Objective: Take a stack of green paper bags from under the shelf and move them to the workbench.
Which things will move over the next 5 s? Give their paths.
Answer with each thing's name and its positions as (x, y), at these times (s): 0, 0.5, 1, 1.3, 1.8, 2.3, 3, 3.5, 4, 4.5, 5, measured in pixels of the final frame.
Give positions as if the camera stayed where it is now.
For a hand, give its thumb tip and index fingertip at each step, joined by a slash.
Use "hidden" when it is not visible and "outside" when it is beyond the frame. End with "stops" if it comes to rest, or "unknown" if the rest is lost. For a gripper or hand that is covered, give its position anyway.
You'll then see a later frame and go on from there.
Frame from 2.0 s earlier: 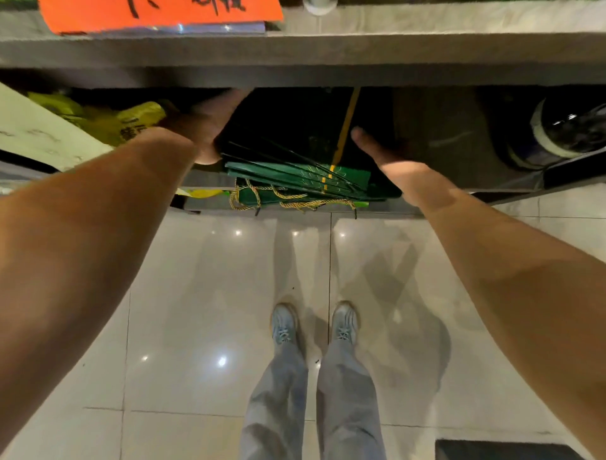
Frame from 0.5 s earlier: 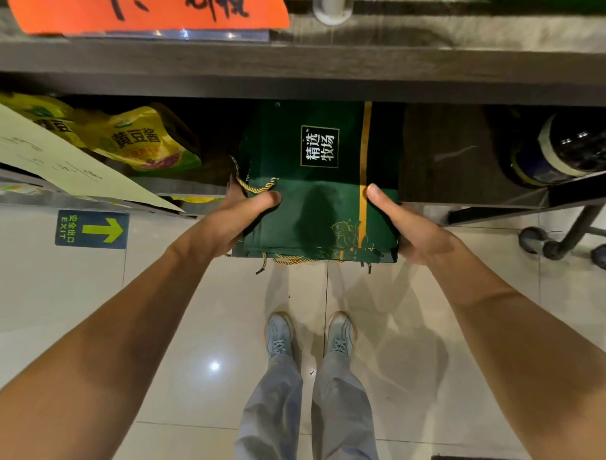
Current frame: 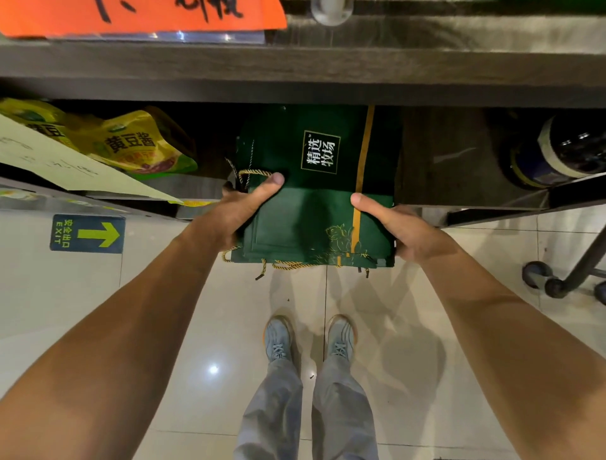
stack of green paper bags: (317, 180) (311, 185) (340, 257) (412, 346) hidden hidden hidden hidden hidden hidden hidden
left hand: (287, 175)/(263, 198) (272, 184)/(270, 210) (294, 270)/(283, 277) (348, 340)/(331, 337) unknown
right hand: (352, 201)/(353, 213) (352, 194)/(356, 209) (387, 294)/(387, 283) (475, 439)/(462, 398) unknown

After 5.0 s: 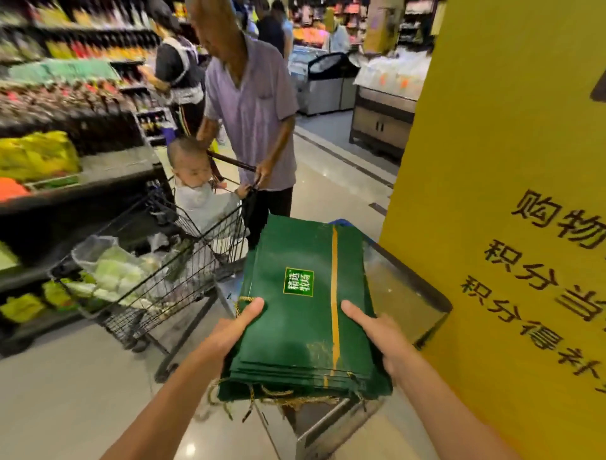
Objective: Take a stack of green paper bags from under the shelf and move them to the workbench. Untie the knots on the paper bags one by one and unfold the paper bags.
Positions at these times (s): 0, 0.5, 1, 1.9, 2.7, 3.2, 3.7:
stack of green paper bags: (305, 306) (280, 279) (289, 275) (292, 272) (332, 255) (325, 265) (367, 300)
left hand: (269, 299)/(266, 318) (239, 292)/(226, 308) (254, 296)/(249, 323) (263, 274)/(237, 296) (331, 261)/(320, 259) (345, 273)/(335, 271) (342, 276)/(324, 271)
right hand: (338, 308)/(342, 317) (299, 280)/(302, 289) (303, 279)/(306, 288) (304, 268)/(307, 270) (350, 265)/(344, 265) (348, 274)/(341, 272) (326, 274)/(318, 270)

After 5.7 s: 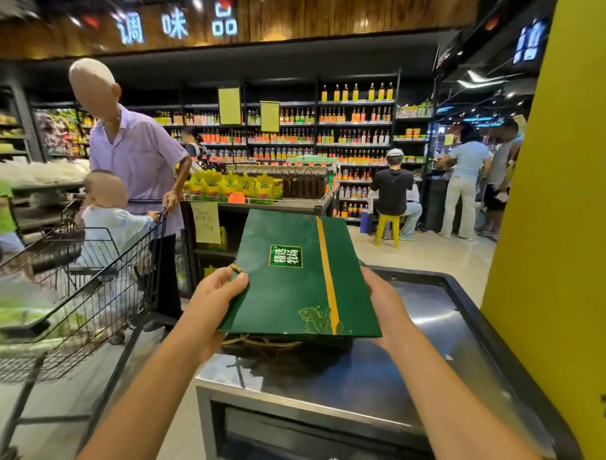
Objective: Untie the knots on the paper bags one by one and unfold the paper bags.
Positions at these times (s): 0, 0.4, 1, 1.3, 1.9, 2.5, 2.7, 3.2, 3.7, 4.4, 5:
green paper bag with gold rope handles: (298, 275) (315, 307) (361, 338) (398, 373) (402, 410) (407, 413) (407, 410) (415, 410) (415, 404) (424, 398) (429, 401)
left hand: (249, 277)/(254, 282) (256, 312)/(264, 308) (308, 350)/(312, 344) (325, 335)/(328, 333) (350, 414)/(362, 409) (359, 428)/(379, 424) (356, 426)/(370, 419) (361, 428)/(376, 423) (358, 456)/(362, 433) (355, 455)/(351, 406) (367, 456)/(370, 408)

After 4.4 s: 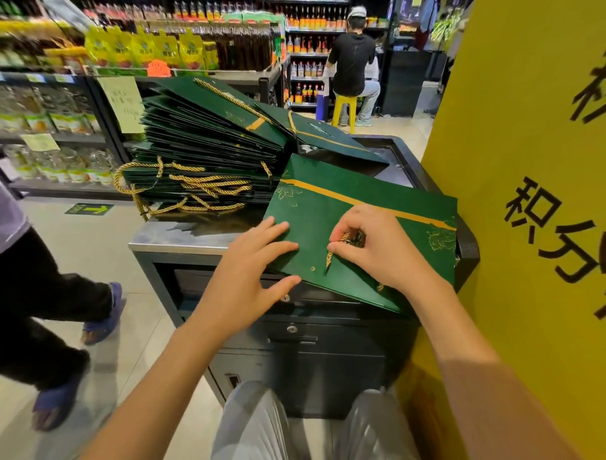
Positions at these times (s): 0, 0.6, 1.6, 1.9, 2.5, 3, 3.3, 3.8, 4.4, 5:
green paper bag with gold rope handles: (360, 230) (364, 231) (372, 238) (371, 238) (372, 237) (368, 237) (370, 239) (367, 237) (376, 247) (429, 179)
left hand: (298, 282)/(295, 247) (308, 281)/(311, 247) (316, 257)/(314, 249) (316, 252)/(318, 249) (319, 253)/(313, 246) (324, 265)/(318, 264) (317, 270)/(310, 276) (273, 243)/(258, 221) (261, 228)/(287, 226) (325, 266)/(342, 278)
right hand: (327, 247)/(332, 245) (332, 265)/(323, 260) (322, 250)/(326, 248) (319, 251)/(324, 251) (336, 265)/(323, 251) (335, 258)/(323, 248) (338, 257)/(327, 244) (336, 271)/(325, 243) (347, 278)/(340, 215) (426, 189)/(441, 162)

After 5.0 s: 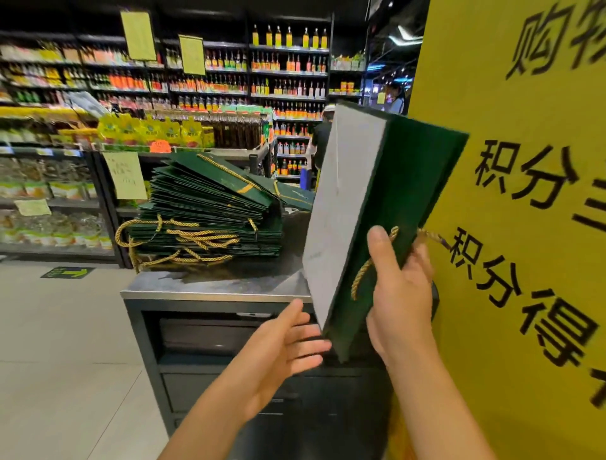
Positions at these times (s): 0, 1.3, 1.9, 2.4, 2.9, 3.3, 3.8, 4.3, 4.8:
green paper bag with gold rope handles: (374, 223) (295, 291) (290, 293) (295, 293) (294, 293) (296, 297) (294, 294) (307, 297) (308, 282)
left hand: (301, 303)/(317, 317) (241, 301)/(223, 277) (342, 307)/(338, 307) (314, 270)/(317, 276) (288, 335)/(289, 327) (277, 279)/(281, 280) (221, 304)/(202, 287) (229, 313)/(233, 308) (211, 288)/(214, 239)
right hand: (372, 230)/(381, 211) (343, 283)/(336, 265) (345, 283)/(337, 266) (346, 282)/(337, 267) (345, 282)/(337, 267) (346, 283)/(337, 267) (345, 284)/(337, 268) (303, 353)/(301, 289) (338, 277)/(318, 269)

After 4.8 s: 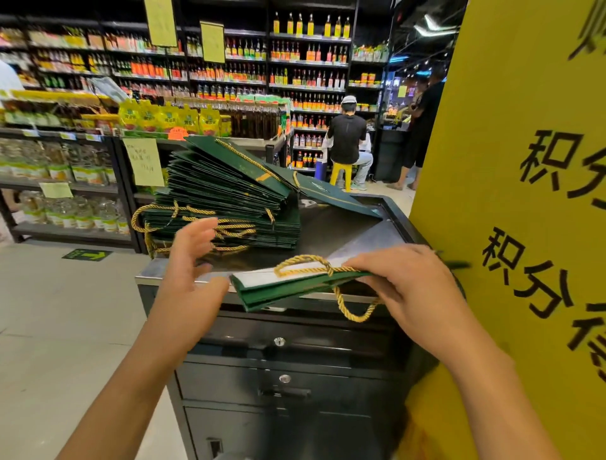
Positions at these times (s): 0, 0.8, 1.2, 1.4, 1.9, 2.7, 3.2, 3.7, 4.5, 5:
green paper bag with gold rope handles: (327, 277) (356, 207) (363, 321) (363, 318) (364, 320) (365, 322) (366, 319) (365, 321) (365, 324) (366, 329)
left hand: (224, 278)/(230, 227) (306, 284)/(315, 259) (344, 361)/(342, 338) (339, 366)/(338, 338) (304, 286)/(317, 315) (312, 287)/(320, 302) (317, 264)/(333, 305) (321, 282)/(331, 302) (316, 288)/(329, 311) (314, 303)/(328, 308)
right hand: (360, 273)/(338, 263) (380, 154)/(431, 90) (346, 261)/(336, 250) (339, 265)/(329, 261) (329, 282)/(324, 266) (336, 247)/(336, 254) (349, 236)/(345, 249) (344, 252)/(343, 263) (322, 299)/(319, 301) (352, 278)/(355, 274)

